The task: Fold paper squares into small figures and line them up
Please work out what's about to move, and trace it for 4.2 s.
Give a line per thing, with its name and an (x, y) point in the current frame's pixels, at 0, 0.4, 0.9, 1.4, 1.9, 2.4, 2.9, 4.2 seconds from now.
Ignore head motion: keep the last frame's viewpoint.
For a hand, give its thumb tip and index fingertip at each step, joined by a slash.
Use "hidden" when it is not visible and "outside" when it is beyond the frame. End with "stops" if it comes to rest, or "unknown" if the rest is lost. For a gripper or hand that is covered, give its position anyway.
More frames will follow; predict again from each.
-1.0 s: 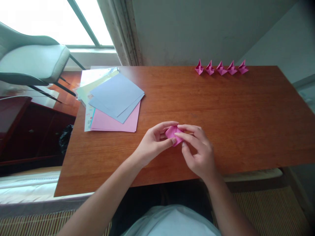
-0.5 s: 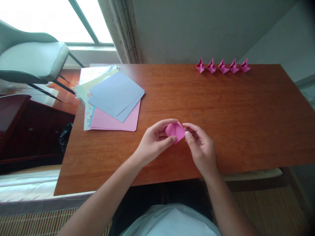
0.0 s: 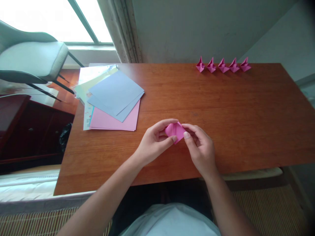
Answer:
pink folded origami paper: (175, 132) (175, 132) (175, 133) (175, 132) (163, 133) (163, 134) (174, 135) (173, 132)
left hand: (180, 138)/(179, 123) (180, 138)/(179, 123) (171, 127)/(178, 122) (175, 134)/(177, 122) (166, 134)/(172, 123) (166, 135)/(171, 123) (167, 140)/(174, 117) (171, 135)/(175, 118)
right hand: (185, 134)/(181, 127) (186, 134)/(181, 127) (186, 132)/(180, 126) (180, 133)/(177, 124) (169, 142)/(167, 128) (171, 142)/(167, 128) (177, 129)/(173, 124) (182, 131)/(176, 123)

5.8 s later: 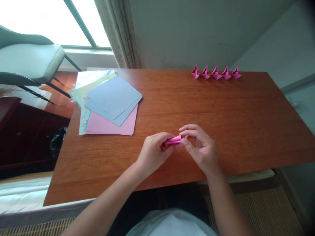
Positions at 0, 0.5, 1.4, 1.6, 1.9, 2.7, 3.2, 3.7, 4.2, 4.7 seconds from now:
left hand: (175, 145)/(176, 143) (176, 146)/(179, 144) (177, 148)/(176, 148) (178, 148)/(177, 149) (178, 148)/(175, 148) (176, 146)/(174, 147) (177, 146)/(174, 147) (176, 137)/(177, 142) (173, 135)/(173, 140) (177, 140)/(172, 137)
right hand: (183, 140)/(180, 137) (184, 142)/(180, 139) (182, 137)/(180, 138) (182, 136)/(180, 137) (185, 134)/(180, 134) (183, 131)/(180, 132) (180, 136)/(178, 137) (179, 135)/(178, 139) (180, 134)/(179, 138) (182, 134)/(180, 139)

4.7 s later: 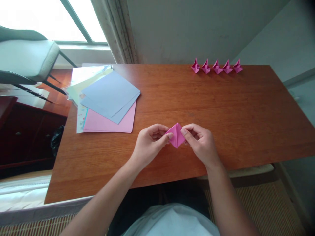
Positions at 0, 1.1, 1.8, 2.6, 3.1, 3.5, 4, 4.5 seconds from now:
pink folded origami paper: (177, 135) (172, 128) (175, 136) (173, 135) stops
left hand: (176, 137)/(171, 134) (175, 136)/(170, 137) (171, 134)/(173, 137) (167, 147)/(176, 141) (169, 147)/(173, 143) (168, 146)/(173, 142) stops
right hand: (181, 131)/(180, 135) (178, 127)/(176, 127) (179, 133)/(176, 135) (176, 134)/(175, 133) (180, 143)/(177, 139) (178, 144)/(175, 140) stops

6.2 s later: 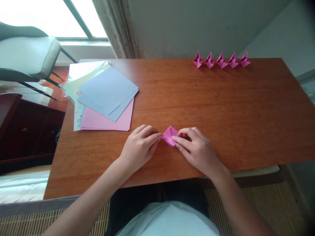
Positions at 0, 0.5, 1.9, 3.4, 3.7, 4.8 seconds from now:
left hand: (160, 138)/(164, 137) (165, 142)/(166, 141) (168, 139)/(169, 139) (166, 133)/(167, 132) stops
right hand: (177, 144)/(171, 140) (177, 143)/(172, 140) (180, 138)/(176, 137) (174, 130)/(174, 133) (173, 130)/(174, 134) (178, 133)/(174, 133)

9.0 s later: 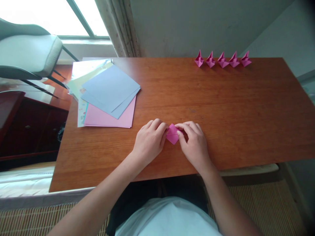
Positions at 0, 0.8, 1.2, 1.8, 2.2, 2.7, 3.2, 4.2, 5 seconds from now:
left hand: (165, 130)/(167, 130) (164, 132)/(163, 128) (164, 131)/(163, 128) (166, 133)/(165, 128) (164, 135)/(167, 132) (169, 135)/(163, 130) (162, 134)/(170, 127) (168, 144)/(171, 142) (167, 135)/(171, 135)
right hand: (178, 131)/(175, 128) (177, 130)/(177, 130) (184, 130)/(182, 130) (177, 134)/(180, 135) (177, 136)/(178, 135) (174, 141)/(172, 135) (182, 139)/(172, 136) (181, 143)/(175, 141) (178, 134)/(178, 138)

